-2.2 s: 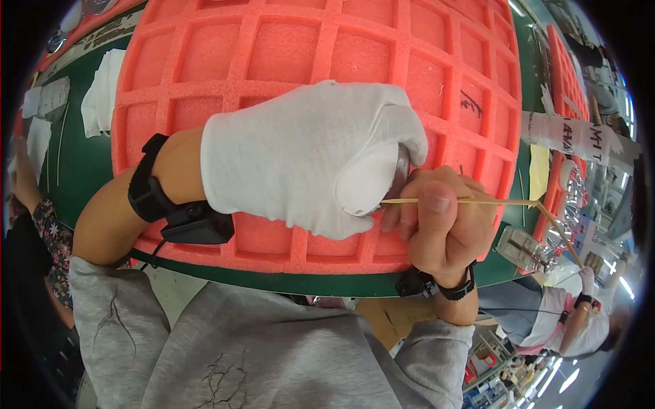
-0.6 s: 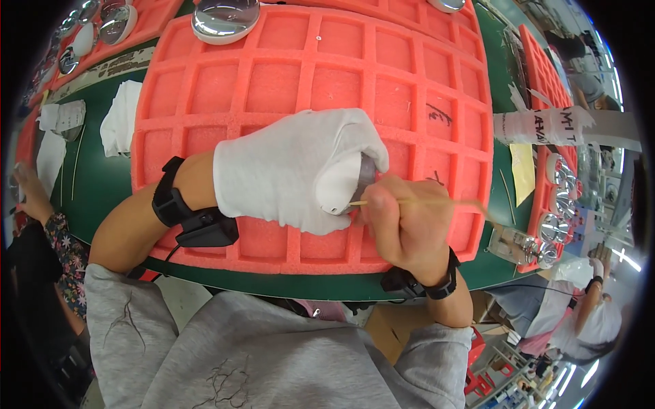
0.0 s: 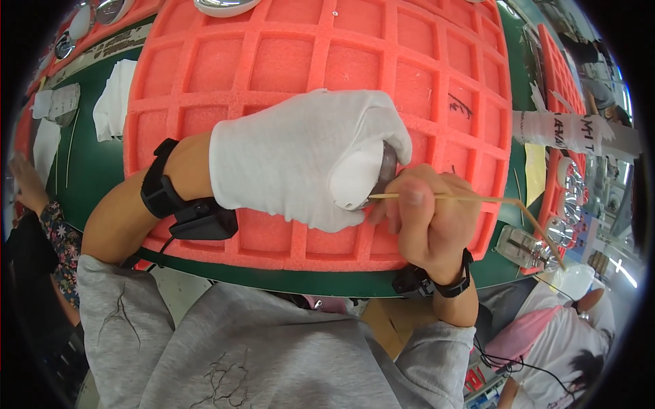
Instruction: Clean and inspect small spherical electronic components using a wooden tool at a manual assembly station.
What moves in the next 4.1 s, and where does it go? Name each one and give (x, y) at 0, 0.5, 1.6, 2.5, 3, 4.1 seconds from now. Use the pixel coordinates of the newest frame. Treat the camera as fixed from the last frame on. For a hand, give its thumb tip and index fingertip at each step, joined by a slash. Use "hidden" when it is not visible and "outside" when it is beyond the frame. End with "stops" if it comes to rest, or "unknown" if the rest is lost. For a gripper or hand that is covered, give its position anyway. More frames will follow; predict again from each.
bent wooden stick: (481, 199) (477, 229) (481, 201) (480, 201) (479, 206) (477, 199)

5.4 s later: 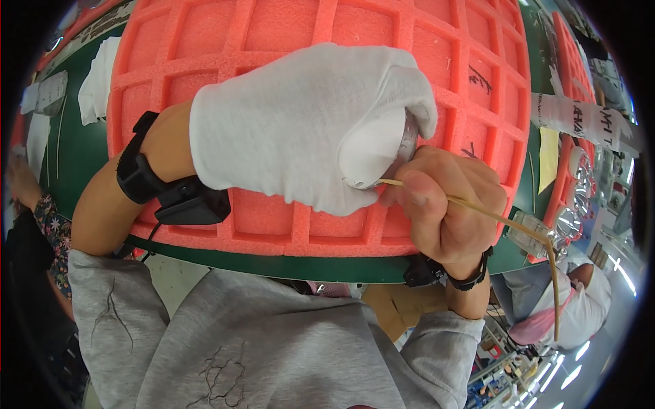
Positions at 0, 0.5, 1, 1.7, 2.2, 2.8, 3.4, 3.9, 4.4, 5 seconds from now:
white and chrome spherical device: (378, 149) (375, 144) (369, 135) (367, 135) (357, 123) (351, 132) (362, 137) (361, 136) (377, 139) (381, 138)
bent wooden stick: (501, 220) (502, 187) (547, 214) (407, 231) (364, 133) (328, 151) (347, 91) (362, 96) (430, 120) (472, 117)
left hand: (368, 178)/(411, 131) (363, 186)/(410, 124) (355, 179)/(390, 96) (362, 178)/(395, 95) (346, 164)/(388, 94) (364, 167)/(391, 104) (375, 185)/(395, 117) (368, 182)/(399, 129) (366, 170)/(392, 123) (366, 159)/(394, 102)
right hand: (373, 177)/(397, 183) (427, 173)/(405, 191) (496, 164)/(468, 108) (395, 168)/(409, 157) (384, 148)/(409, 143) (402, 184)/(408, 165) (408, 152)/(409, 138) (393, 148)/(402, 142) (406, 155)/(417, 166) (416, 163)/(424, 167)

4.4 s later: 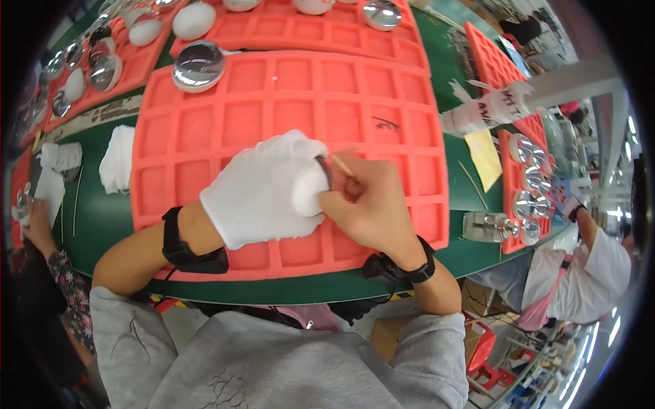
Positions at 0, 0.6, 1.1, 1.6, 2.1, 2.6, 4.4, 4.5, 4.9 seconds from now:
bent wooden stick: (343, 166) (372, 153) (372, 169) (370, 184) (362, 197) (337, 173) (367, 223) (366, 224) (414, 186)
left hand: (311, 211)/(319, 176) (310, 204)/(318, 161) (307, 205)/(319, 160) (305, 208)/(321, 158) (302, 210)/(321, 154) (312, 203)/(316, 176) (311, 215)/(330, 169) stops
right hand: (333, 194)/(342, 199) (343, 197)/(347, 198) (349, 202)/(354, 203) (352, 210)/(358, 206) (357, 213)/(357, 209) (333, 199)/(353, 189) (329, 211)/(342, 215) (329, 213)/(343, 216) (356, 190)/(350, 213)

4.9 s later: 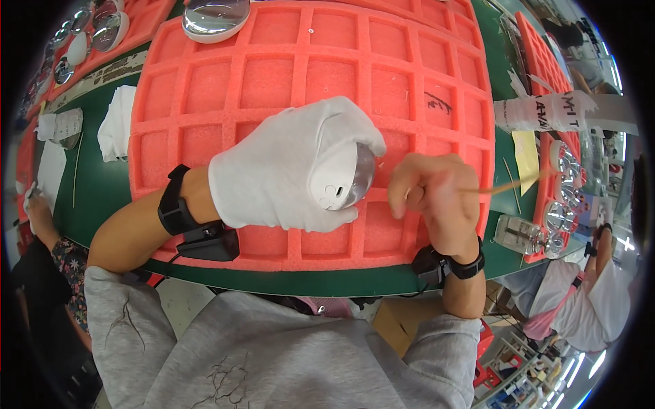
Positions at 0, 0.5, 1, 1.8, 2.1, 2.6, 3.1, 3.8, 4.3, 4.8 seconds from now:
bent wooden stick: (479, 191) (463, 173) (462, 154) (457, 146) (452, 168) (458, 169) (455, 151) (457, 152) (455, 155) (457, 159)
left hand: (345, 210)/(375, 150) (352, 208)/(376, 153) (354, 207)/(378, 154) (353, 207)/(372, 159) (355, 206)/(376, 158) (358, 203)/(374, 162) (352, 208)/(369, 161) stops
right hand: (414, 186)/(394, 206) (439, 146)/(403, 149) (420, 160)/(388, 166) (412, 155)/(384, 170) (404, 170)/(378, 172) (399, 166)/(376, 171) (405, 161)/(378, 172) (409, 159)/(383, 171) (407, 166)/(380, 173) (414, 160)/(385, 172)

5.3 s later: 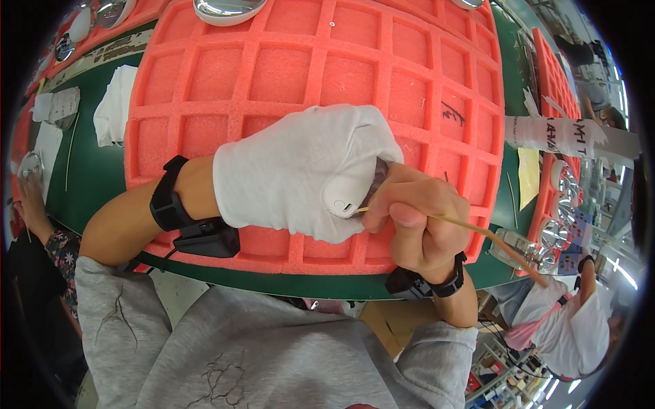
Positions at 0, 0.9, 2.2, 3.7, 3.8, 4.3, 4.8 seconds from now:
white and chrome spherical device: (353, 188) (347, 181) (345, 180) (343, 177) (345, 177) (341, 182) (350, 182)
bent wooden stick: (461, 223) (417, 206) (466, 165) (461, 152) (468, 145) (456, 149) (453, 146)
left hand: (365, 210)/(390, 170) (353, 213)/(382, 169) (336, 205)/(371, 160) (338, 221)/(381, 149) (338, 223)/(383, 150) (333, 218)/(378, 150) (334, 215)/(373, 156)
right hand: (398, 202)/(386, 197) (368, 203)/(364, 210) (423, 170)/(392, 187) (421, 159)/(392, 174) (427, 150)/(396, 171) (404, 158)/(382, 178) (414, 155)/(395, 186)

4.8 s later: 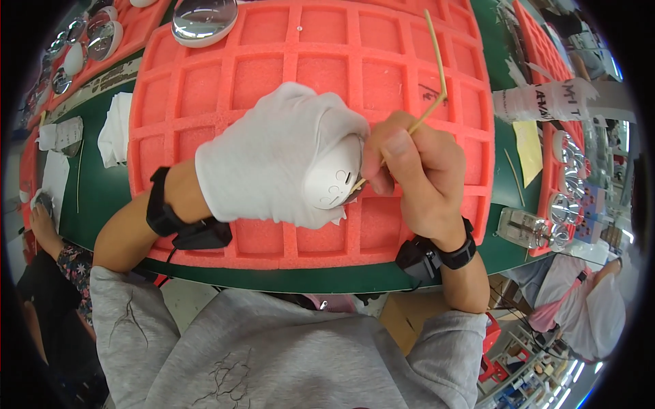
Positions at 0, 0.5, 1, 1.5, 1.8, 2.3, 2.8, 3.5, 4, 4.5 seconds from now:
white and chrome spherical device: (335, 173) (315, 161) (296, 151) (294, 149) (332, 160) (336, 168) (343, 166) (330, 167) (269, 136) (278, 139)
bent wooden stick: (424, 118) (331, 157) (313, 124) (318, 95) (372, 94) (437, 148) (444, 155) (370, 191) (261, 108) (298, 77)
left hand: (325, 207)/(353, 144) (326, 188)/(341, 144) (297, 165)/(324, 109) (305, 172)/(326, 108) (340, 198)/(355, 125) (334, 195)/(350, 128) (329, 190)/(350, 126) (331, 183)/(349, 131) (288, 146)/(308, 94) (290, 159)/(312, 102)
right hand: (383, 133)/(372, 168) (336, 182)/(363, 177) (320, 171)/(333, 165) (314, 168)/(323, 158) (348, 177)/(355, 183) (358, 189)/(372, 196) (369, 194)/(375, 200) (346, 189)/(371, 182) (309, 147)/(311, 136) (314, 168)/(314, 157)

